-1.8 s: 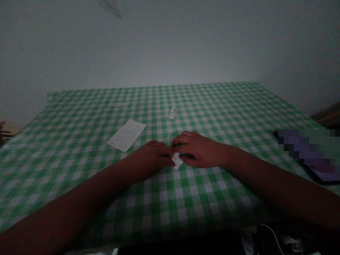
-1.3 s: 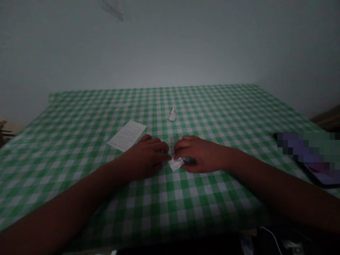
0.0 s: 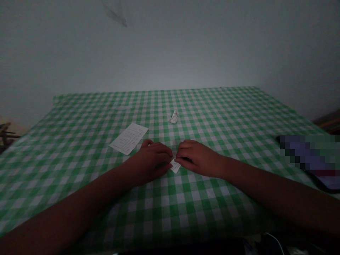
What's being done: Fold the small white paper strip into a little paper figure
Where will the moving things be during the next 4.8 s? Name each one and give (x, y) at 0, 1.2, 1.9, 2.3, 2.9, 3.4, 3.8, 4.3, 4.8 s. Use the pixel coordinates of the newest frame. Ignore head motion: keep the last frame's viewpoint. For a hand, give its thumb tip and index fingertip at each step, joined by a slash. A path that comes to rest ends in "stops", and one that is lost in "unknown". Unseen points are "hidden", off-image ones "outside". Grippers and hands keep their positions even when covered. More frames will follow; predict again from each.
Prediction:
small folded white paper: (175, 165) (172, 158) (173, 155) (172, 156) (173, 152) stops
left hand: (170, 165)/(171, 164) (168, 162)/(169, 164) (168, 160)/(172, 161) (168, 160)/(171, 159) (167, 157)/(172, 156) (168, 156)/(174, 156) (170, 157)/(174, 157) stops
right hand: (176, 162)/(178, 164) (175, 169)/(176, 167) (178, 162)/(173, 162) (174, 166)/(170, 163) (180, 158)/(173, 158) (175, 159)/(173, 161) (175, 159)/(173, 160) (176, 160)/(172, 158) (177, 156)/(174, 157)

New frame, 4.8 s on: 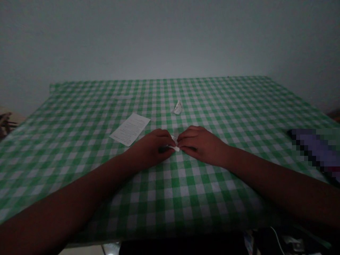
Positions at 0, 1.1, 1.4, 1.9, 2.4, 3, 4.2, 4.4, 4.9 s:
right hand: (181, 148)/(177, 150) (179, 150)/(178, 151) (179, 151)/(178, 152) (180, 152)/(178, 152) (177, 154)/(177, 150) (181, 150)/(181, 147) (180, 151)/(193, 152) (180, 151)/(193, 152) (183, 149)/(179, 150)

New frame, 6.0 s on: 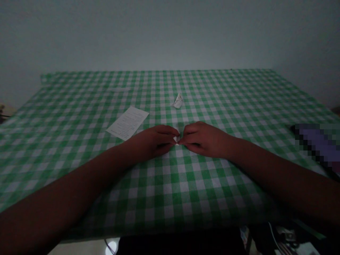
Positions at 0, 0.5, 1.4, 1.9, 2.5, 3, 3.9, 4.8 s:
left hand: (171, 147)/(177, 147) (168, 149)/(176, 148) (164, 151)/(177, 146) (165, 151)/(178, 145) (164, 152)/(179, 148) (165, 155)/(178, 148) (168, 159)/(178, 150) (172, 141)/(175, 141)
right hand: (185, 145)/(179, 146) (185, 147)/(180, 147) (191, 145)/(177, 144) (189, 137)/(181, 137) (191, 136)/(179, 135) (191, 136)/(176, 135) (188, 138)/(176, 136) (187, 142)/(177, 138)

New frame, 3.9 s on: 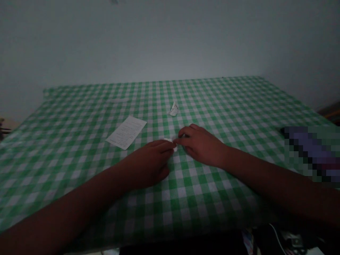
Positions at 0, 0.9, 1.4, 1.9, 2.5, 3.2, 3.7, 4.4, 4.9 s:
left hand: (167, 166)/(176, 156) (169, 148)/(173, 147) (169, 147)/(172, 148) (169, 148)/(172, 148) (169, 150)/(172, 147) (169, 150)/(173, 147) (169, 150)/(172, 148) (169, 148)/(170, 148) (163, 151)/(172, 147)
right hand: (185, 145)/(174, 142) (184, 149)/(175, 145) (176, 147)/(172, 145) (178, 153)/(172, 143) (177, 151)/(174, 144) (180, 150)/(175, 148) (176, 149)/(175, 147) stops

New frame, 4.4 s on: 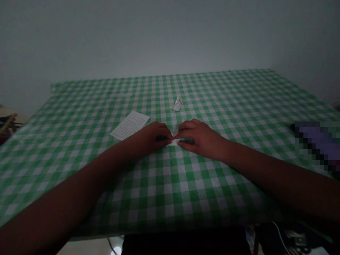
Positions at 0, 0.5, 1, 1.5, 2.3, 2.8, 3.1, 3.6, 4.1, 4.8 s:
left hand: (171, 143)/(173, 143) (165, 145)/(174, 142) (171, 141)/(174, 142) (166, 145)/(174, 142) (167, 144)/(180, 142) (166, 146)/(179, 146) (165, 145)/(179, 146) (163, 145)/(179, 145) (163, 145)/(180, 146) (163, 144)/(177, 145)
right hand: (179, 144)/(174, 139) (180, 144)/(175, 140) (179, 144)/(175, 141) (179, 144)/(174, 141) (177, 141)/(178, 138) (180, 148)/(178, 139) (179, 145)/(178, 139) (179, 143)/(181, 140) stops

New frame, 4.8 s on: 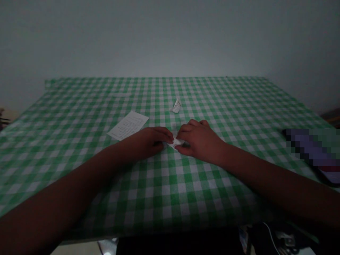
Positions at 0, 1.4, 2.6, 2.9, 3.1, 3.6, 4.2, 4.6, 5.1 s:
small folded white paper: (175, 143) (178, 144) (179, 149) (181, 149) stops
left hand: (161, 145)/(175, 147) (160, 154)/(178, 150) (163, 160)/(183, 157) (163, 160)/(184, 158) (163, 160)/(183, 157) (163, 159)/(183, 157) (162, 159)/(183, 156) (163, 159)/(183, 156) (165, 163)/(185, 159)
right hand: (177, 148)/(179, 142) (181, 152)/(180, 148) (181, 147)/(182, 145) (182, 143)/(184, 142) (182, 140)/(184, 141) (183, 144)/(185, 142) (183, 144)/(186, 144) (183, 148)/(185, 145) (184, 149)/(184, 149)

